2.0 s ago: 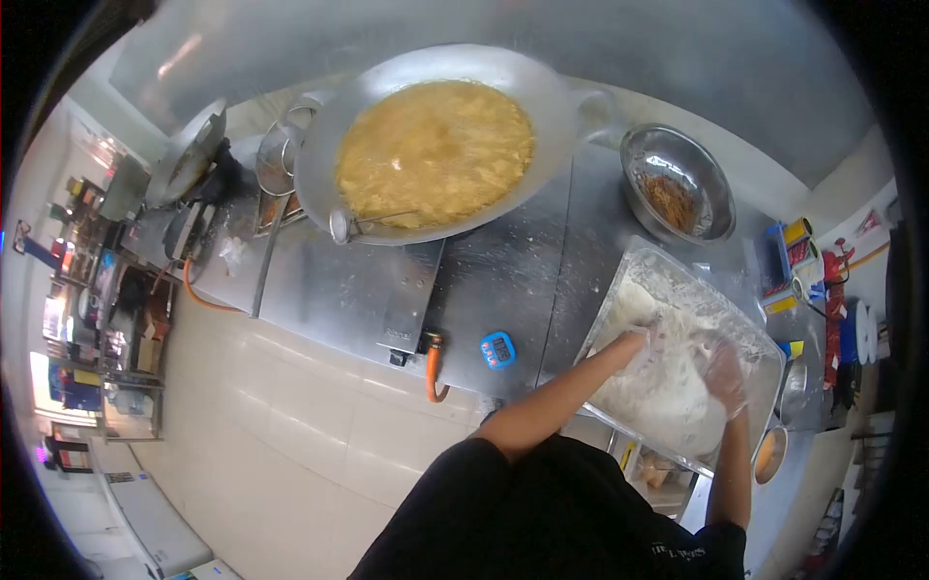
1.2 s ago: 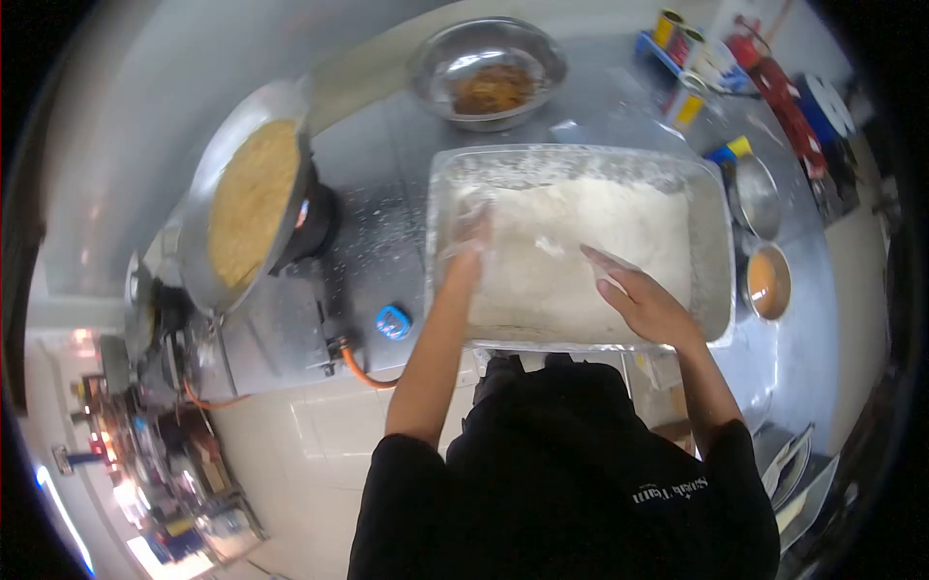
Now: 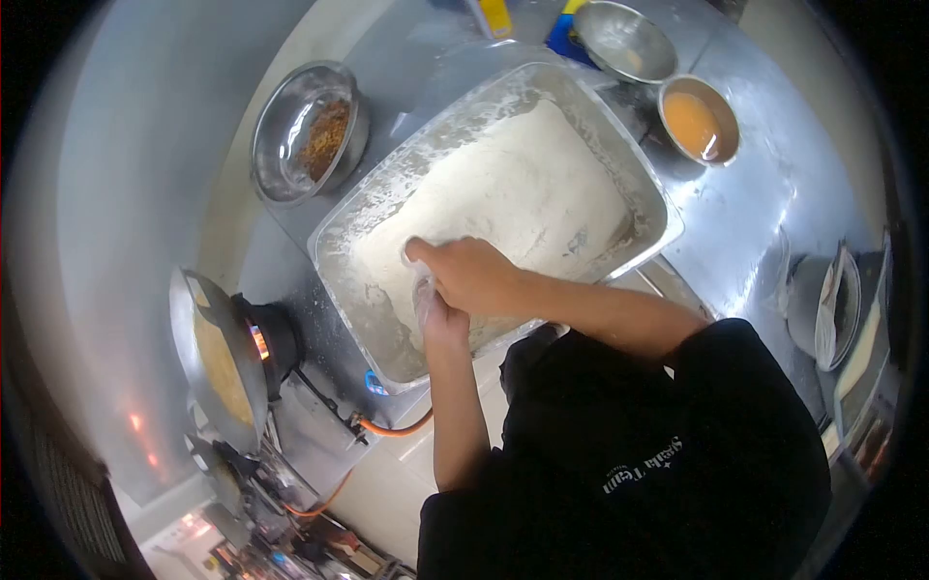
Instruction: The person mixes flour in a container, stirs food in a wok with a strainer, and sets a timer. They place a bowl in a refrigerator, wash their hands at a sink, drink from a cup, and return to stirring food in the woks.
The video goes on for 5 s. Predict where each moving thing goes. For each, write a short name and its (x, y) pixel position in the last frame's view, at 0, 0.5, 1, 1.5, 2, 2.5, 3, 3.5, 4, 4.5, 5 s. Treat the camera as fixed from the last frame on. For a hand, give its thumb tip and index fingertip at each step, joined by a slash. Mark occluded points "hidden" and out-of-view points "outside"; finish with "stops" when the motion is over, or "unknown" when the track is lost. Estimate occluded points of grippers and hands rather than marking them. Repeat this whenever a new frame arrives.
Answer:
large metal tub of flour: (493, 217) (493, 217) (543, 299) (636, 419) (606, 359) (534, 261) (529, 240) (523, 221) (523, 221) (523, 221) hidden
crumpled clear plastic gloves: (422, 283) (396, 335) (376, 378) (496, 410) (530, 305) (516, 352) (520, 366) (569, 445) (452, 528) (426, 572) hidden
left hand: (435, 266)/(442, 258) (385, 326)/(398, 319) (386, 388)/(380, 380) (509, 425)/(502, 416) (531, 315)/(520, 312) (525, 356)/(517, 351) (522, 364)/(516, 368) (550, 441)/(574, 432) (419, 578)/(418, 565) (408, 574)/(414, 570) (445, 550)/(452, 549)
right hand: (446, 282)/(428, 256) (481, 235)/(463, 190) (718, 369)/(717, 355) (715, 505)/(719, 493) (657, 422)/(657, 415) (551, 264)/(552, 263) (564, 265)/(571, 254) (575, 448)/(560, 435) (462, 527)/(453, 519) outside (275, 482)/(279, 474)

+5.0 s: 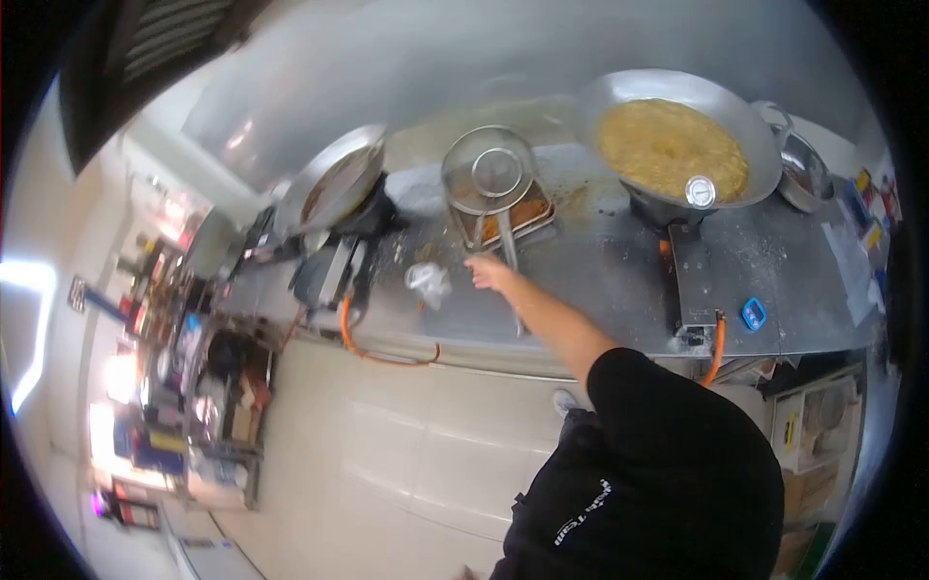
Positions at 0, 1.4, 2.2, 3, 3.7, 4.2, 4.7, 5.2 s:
crumpled clear plastic gloves: hidden (510, 458) (533, 451) (533, 455) (529, 458) (525, 451) (526, 454) (532, 448)
small wire strainer: (495, 173) (735, 127) (652, 118) (661, 81) (722, 78) (725, 172) (671, 145) (690, 112)
left hand: (469, 542)/(468, 548) (514, 440)/(514, 447) (535, 431)/(533, 438) (534, 435)/(530, 440) (534, 443)/(530, 446) (526, 434)/(525, 439) (527, 436)/(526, 446) (533, 428)/(531, 435)
right hand: (463, 262)/(469, 265) (761, 128)/(761, 126) (725, 120)/(714, 115) (733, 123)/(721, 120) (786, 108)/(776, 99) (754, 148)/(748, 150) (756, 147)/(747, 143) (768, 151)/(760, 142)

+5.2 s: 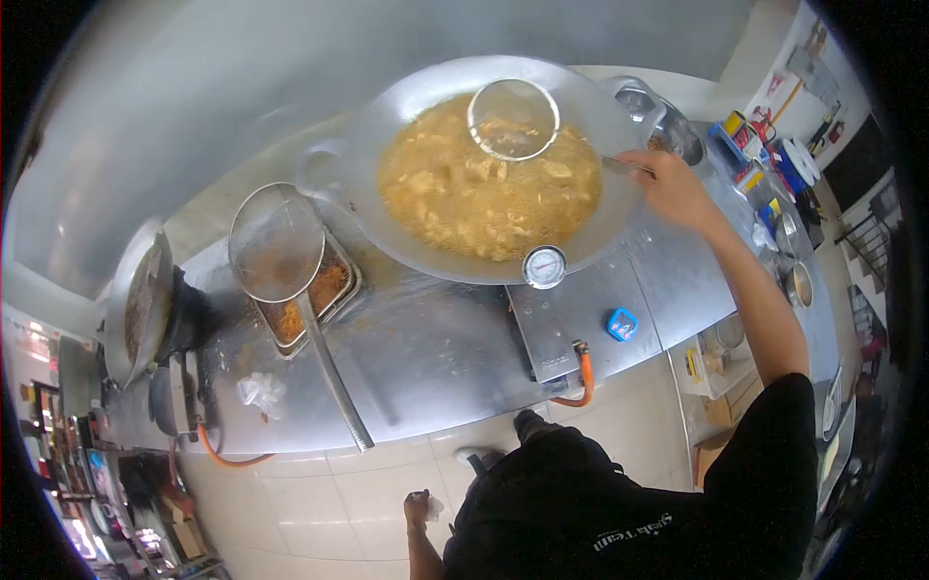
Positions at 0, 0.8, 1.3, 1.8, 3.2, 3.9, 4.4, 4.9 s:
crumpled clear plastic gloves: (433, 507) (447, 542) (434, 565) outside outside outside outside outside
small wire strainer: (512, 119) (263, 301) (285, 265) (285, 265) (285, 265) hidden hidden hidden
left hand: (424, 491)/(426, 495) (431, 537)/(434, 538) (434, 556)/(434, 559) (500, 568)/(497, 575) outside outside outside outside
right hand: (640, 174)/(626, 159) (302, 327)/(304, 322) (333, 365)/(332, 336) (650, 345)/(660, 325) outside outside outside outside

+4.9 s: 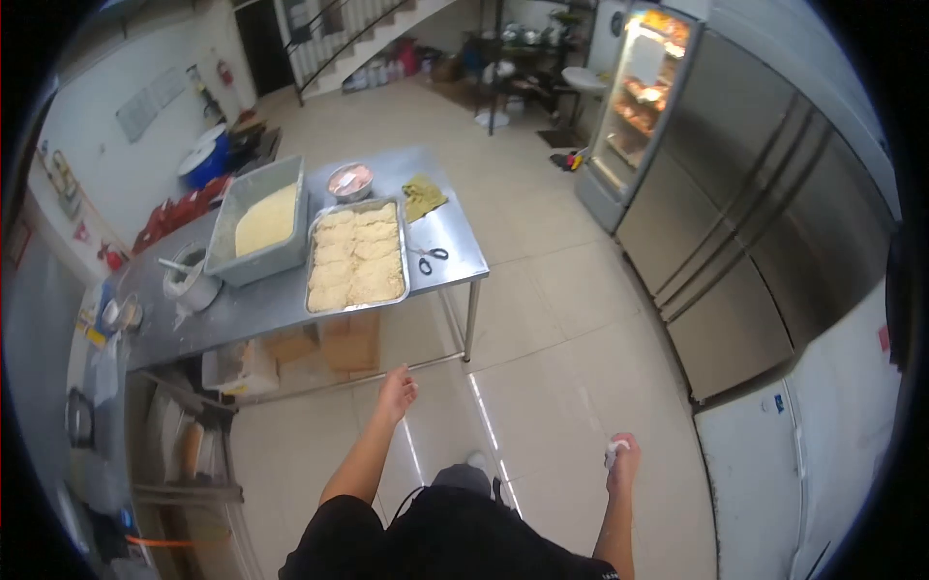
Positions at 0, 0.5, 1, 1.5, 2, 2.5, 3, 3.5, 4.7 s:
crumpled clear plastic gloves: (615, 452) (589, 295) (411, 175) (384, 188) stops
plastic-wrapped steel bowl of raw meat: (350, 181) (350, 181) (350, 181) (350, 181) (356, 179) (572, 137) (597, 98) (579, 87) (633, 44)
glass refrigerator door: (636, 101) (636, 101) (636, 101) (636, 101) (636, 101) (636, 101) (636, 101) (654, 56) (663, 73)
left hand: (408, 366)/(409, 369) (560, 274)/(551, 265) (438, 150)/(428, 143) (429, 146)/(421, 145) (523, 138)/(521, 140) (588, 114)/(589, 125) (594, 94)/(596, 100) (575, 83)/(578, 88) (624, 49)/(625, 56)
right hand: (619, 451)/(619, 441) (603, 294)/(595, 270) (528, 172)/(519, 163) (412, 143)/(405, 144) (381, 166)/(378, 168) (565, 124)/(567, 131) (603, 90)/(611, 95) (608, 53)/(616, 54) (600, 71)/(603, 78)

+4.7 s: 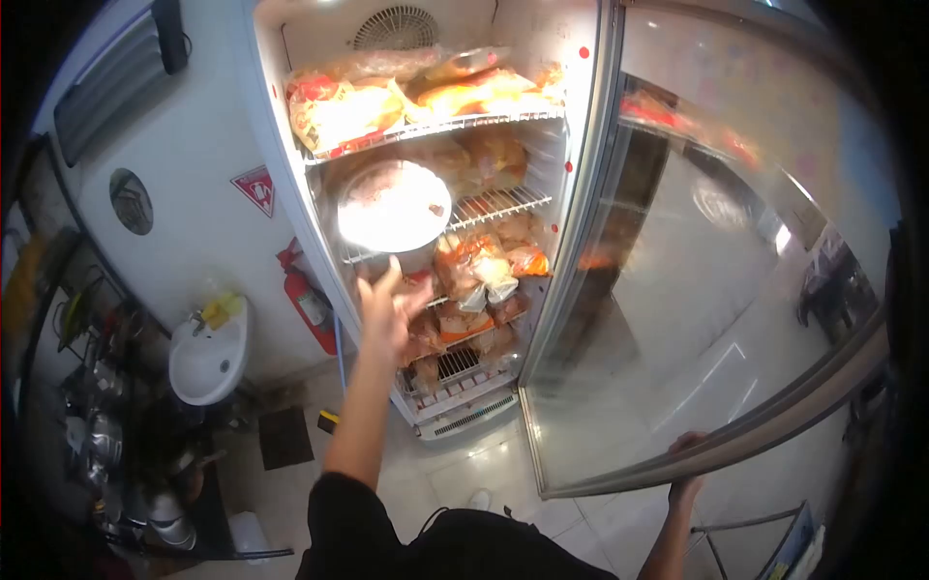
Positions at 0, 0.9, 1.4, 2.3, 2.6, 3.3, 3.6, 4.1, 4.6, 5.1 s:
plastic-wrapped steel bowl of raw meat: (393, 207) (450, 210) hidden hidden hidden hidden hidden hidden hidden hidden
glass refrigerator door: (711, 254) (615, 182) (438, 237) (438, 237) (438, 237) (438, 237) (438, 237) (438, 237) hidden hidden
left hand: (395, 265)/(381, 273) (474, 215)/(471, 191) (636, 471)/(645, 452) (746, 409)/(745, 407) (725, 400)/(722, 399) (771, 489)/(768, 490) (649, 533)/(647, 540) outside (195, 402)/(198, 394) (174, 307)/(187, 308)
right hand: (706, 446)/(691, 439) (655, 470)/(637, 463) (606, 495)/(605, 479) (699, 564)/(694, 567) (741, 524)/(737, 528) (582, 421)/(583, 419) (506, 426)/(505, 422) (354, 449)/(351, 450) (293, 411)/(300, 415) (217, 306)/(222, 309)

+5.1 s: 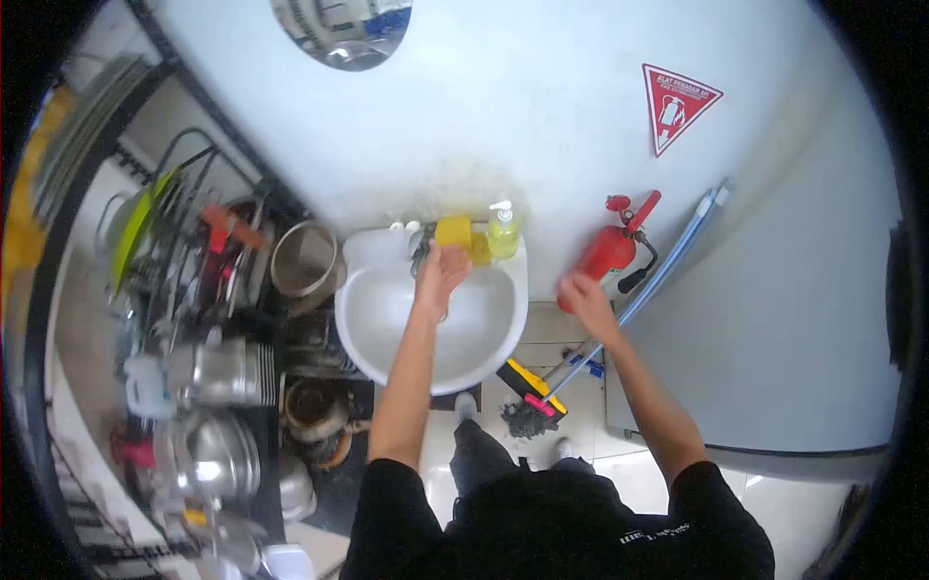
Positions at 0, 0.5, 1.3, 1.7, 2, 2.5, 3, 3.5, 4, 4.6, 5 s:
thick yellow sponge: (453, 231) (453, 231) (451, 228) (410, 272) (431, 334) (429, 305) (419, 312) (408, 321) (397, 331) (426, 303) (443, 236)
thin yellow scouring pad: (479, 249) (479, 249) (454, 261) (424, 291) (455, 304) stops
left hand: (433, 241)/(457, 247) (452, 201)/(474, 194) (399, 276)/(416, 268) (397, 290)/(411, 281) (416, 284)/(436, 282) (424, 292)/(429, 288) (450, 301)/(450, 305) (409, 287)/(430, 286) (457, 295)/(458, 293) (458, 300)/(457, 301) (416, 274)/(438, 278)
right hand: (564, 287)/(563, 289) (489, 188)/(497, 198) (444, 237)/(445, 228) (412, 241)/(406, 241) (428, 301)/(435, 295) (437, 289)/(424, 292) (409, 337)/(411, 334) (418, 289)/(421, 291) (392, 316)/(387, 311) (420, 294)/(422, 286) (438, 260)/(442, 259)

